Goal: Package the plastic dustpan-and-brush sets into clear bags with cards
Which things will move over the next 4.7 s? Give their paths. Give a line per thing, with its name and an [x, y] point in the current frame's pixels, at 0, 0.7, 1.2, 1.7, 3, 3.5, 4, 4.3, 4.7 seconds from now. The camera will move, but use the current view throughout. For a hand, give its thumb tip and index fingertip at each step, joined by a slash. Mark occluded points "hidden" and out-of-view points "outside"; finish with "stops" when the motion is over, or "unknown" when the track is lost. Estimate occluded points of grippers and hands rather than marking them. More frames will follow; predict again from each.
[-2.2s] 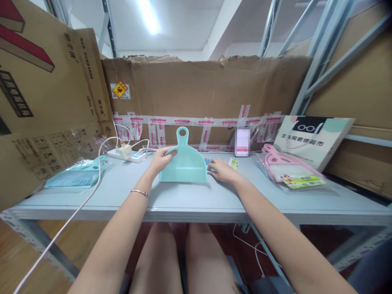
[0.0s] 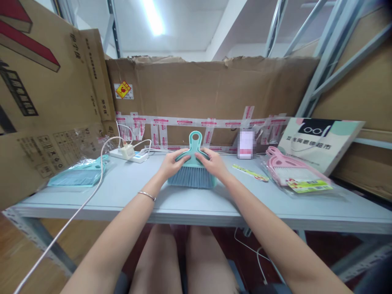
teal plastic dustpan: [194, 166] [189, 162] [187, 160] [179, 153] [189, 155] [189, 156] [187, 156] [187, 157] [192, 153]
teal hand brush: [193, 165] [187, 161] [185, 159] [176, 151] [186, 153] [187, 155] [186, 155] [185, 155] [190, 151]
green and yellow label card: [251, 173] [250, 173] [243, 167] [184, 160] [192, 158] [196, 154] [194, 154] [194, 154] [199, 150]
clear plastic bag: [88, 145] [88, 145] [88, 145] [88, 145] [88, 145] [88, 145] [93, 142] [88, 138] [128, 114]
left hand: [189, 157]/[190, 151] [182, 152]/[183, 147] [179, 150]/[180, 147] [168, 144]/[170, 148] [182, 152]/[176, 146] unknown
right hand: [197, 152]/[196, 153] [241, 164]/[242, 164] [231, 157]/[234, 155] [185, 154]/[191, 157] [190, 158]/[191, 155] [191, 157]/[193, 155] [191, 157]/[191, 154] [190, 157]/[190, 154] [194, 154]/[195, 151]

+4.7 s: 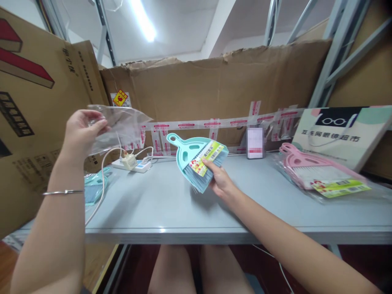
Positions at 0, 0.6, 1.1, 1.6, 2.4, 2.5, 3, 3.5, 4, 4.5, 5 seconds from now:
teal plastic dustpan: [198, 160] [218, 161] [205, 176] [204, 169] [212, 153] [208, 155] [197, 161] [191, 161] [194, 159] [193, 160] [197, 156]
teal hand brush: [196, 158] [217, 159] [204, 175] [202, 168] [209, 151] [206, 152] [196, 159] [190, 159] [193, 157] [192, 158] [196, 154]
green and yellow label card: [206, 158] [232, 155] [215, 169] [215, 167] [217, 156] [213, 158] [198, 164] [192, 160] [196, 159] [191, 153] [197, 153]
clear plastic bag: [119, 127] [164, 160] [176, 163] [190, 161] [207, 143] [204, 147] [196, 155] [190, 156] [195, 154] [195, 157] [199, 156]
left hand: [101, 125]/[93, 116] [154, 144]/[150, 138] [162, 145]/[161, 143] [182, 152]/[154, 129] [207, 165]/[194, 151] [203, 165]/[191, 152] [191, 167]/[187, 156] [181, 160]/[180, 158] [188, 165]/[186, 157] [185, 164]/[184, 161] [188, 169]/[187, 160]
right hand: [201, 161]/[201, 158] [225, 161]/[223, 157] [212, 174]/[209, 170] [210, 170]/[208, 167] [211, 157]/[213, 155] [208, 157]/[210, 156] [210, 159]/[211, 158] [205, 163]/[205, 161] [208, 163]/[211, 162] [207, 163]/[208, 163] [207, 164]/[210, 158]

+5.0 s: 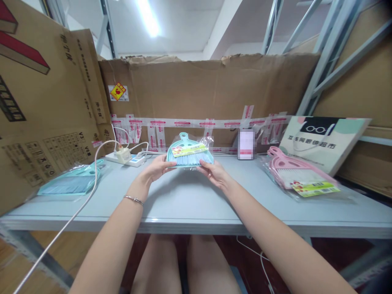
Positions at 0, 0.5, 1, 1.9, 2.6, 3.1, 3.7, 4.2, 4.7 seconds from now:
teal plastic dustpan: [189, 153] [191, 149] [191, 153] [191, 157] [191, 164] [192, 148] [191, 157] [191, 157] [187, 164]
teal hand brush: [189, 151] [191, 146] [191, 151] [191, 155] [190, 161] [192, 146] [190, 156] [190, 155] [186, 162]
green and yellow label card: [190, 149] [191, 152] [193, 156] [193, 161] [194, 169] [195, 155] [192, 165] [193, 164] [189, 171]
clear plastic bag: [190, 152] [191, 152] [191, 155] [192, 158] [192, 164] [193, 148] [192, 157] [191, 158] [187, 164]
left hand: [180, 164]/[180, 156] [179, 158]/[177, 159] [181, 160]/[180, 163] [178, 167]/[180, 166] [177, 173]/[177, 178] [182, 158]/[179, 152] [181, 165]/[181, 157] [181, 164]/[181, 158] [177, 158]/[178, 161]
right hand: [198, 161]/[201, 156] [198, 156]/[199, 160] [201, 160]/[203, 157] [208, 162]/[205, 160] [211, 166]/[214, 179] [207, 153]/[213, 146] [204, 158]/[203, 159] [204, 159]/[203, 160] [203, 161]/[207, 156]

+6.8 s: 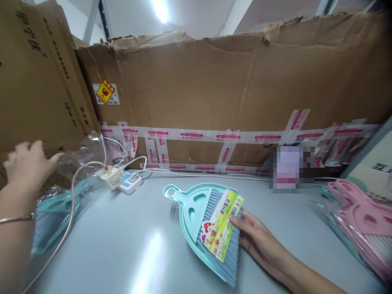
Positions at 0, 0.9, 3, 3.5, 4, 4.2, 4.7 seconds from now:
teal plastic dustpan: [205, 226] [195, 206] [158, 199] [158, 199] [158, 199] hidden hidden
teal hand brush: [205, 220] [196, 204] [201, 204] stops
green and yellow label card: [221, 225] [246, 198] [248, 202] [253, 210] stops
teal plastic dustpan: [56, 214] [56, 214] hidden hidden [97, 188] [155, 197] [176, 194]
teal hand brush: [55, 216] [55, 216] hidden hidden [100, 191] [157, 199] [178, 195]
clear plastic bag: [53, 218] [53, 218] hidden hidden [94, 190] [153, 200] [175, 198]
left hand: [70, 146]/[51, 138] [170, 192]/[169, 187] unknown
right hand: [228, 215]/[221, 208] [233, 195]/[240, 179] [244, 205]/[237, 193] [244, 205]/[238, 197] [213, 209]/[205, 186] [188, 218]/[182, 195] [204, 194]/[208, 190]

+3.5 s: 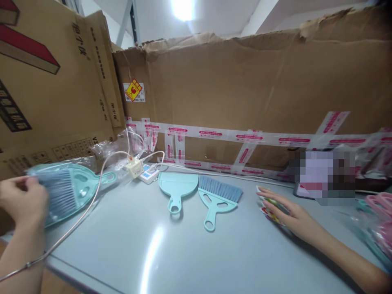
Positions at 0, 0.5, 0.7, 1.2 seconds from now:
green and yellow label card: [271, 210] [273, 201] stops
teal plastic dustpan: hidden [120, 174] [174, 188] [193, 185]
teal hand brush: hidden [122, 177] [175, 191] [195, 186]
clear plastic bag: hidden [118, 175] [172, 191] [192, 188]
right hand: [261, 204]/[254, 197] [233, 200]/[224, 179] [209, 203]/[201, 185] [224, 186]/[227, 184]

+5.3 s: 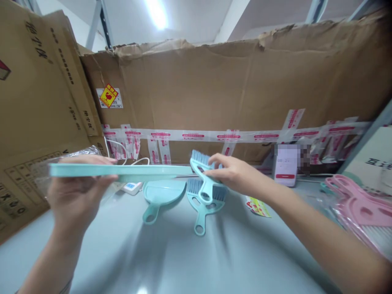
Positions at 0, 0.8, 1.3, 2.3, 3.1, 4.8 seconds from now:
teal plastic dustpan: [101, 171] [164, 188] [166, 186] [167, 192] stops
teal hand brush: [206, 171] [208, 198] [208, 199] [211, 198] [210, 198] [214, 200]
left hand: [126, 176]/[113, 172] [146, 195]/[157, 198] [145, 202]/[163, 203] [172, 213]/[168, 213] [174, 231]/[173, 230] [173, 225]/[170, 230]
right hand: [217, 175]/[206, 180] [222, 195]/[210, 200] [227, 198]/[208, 201] [220, 211]/[211, 205] [214, 212]/[206, 209] unknown

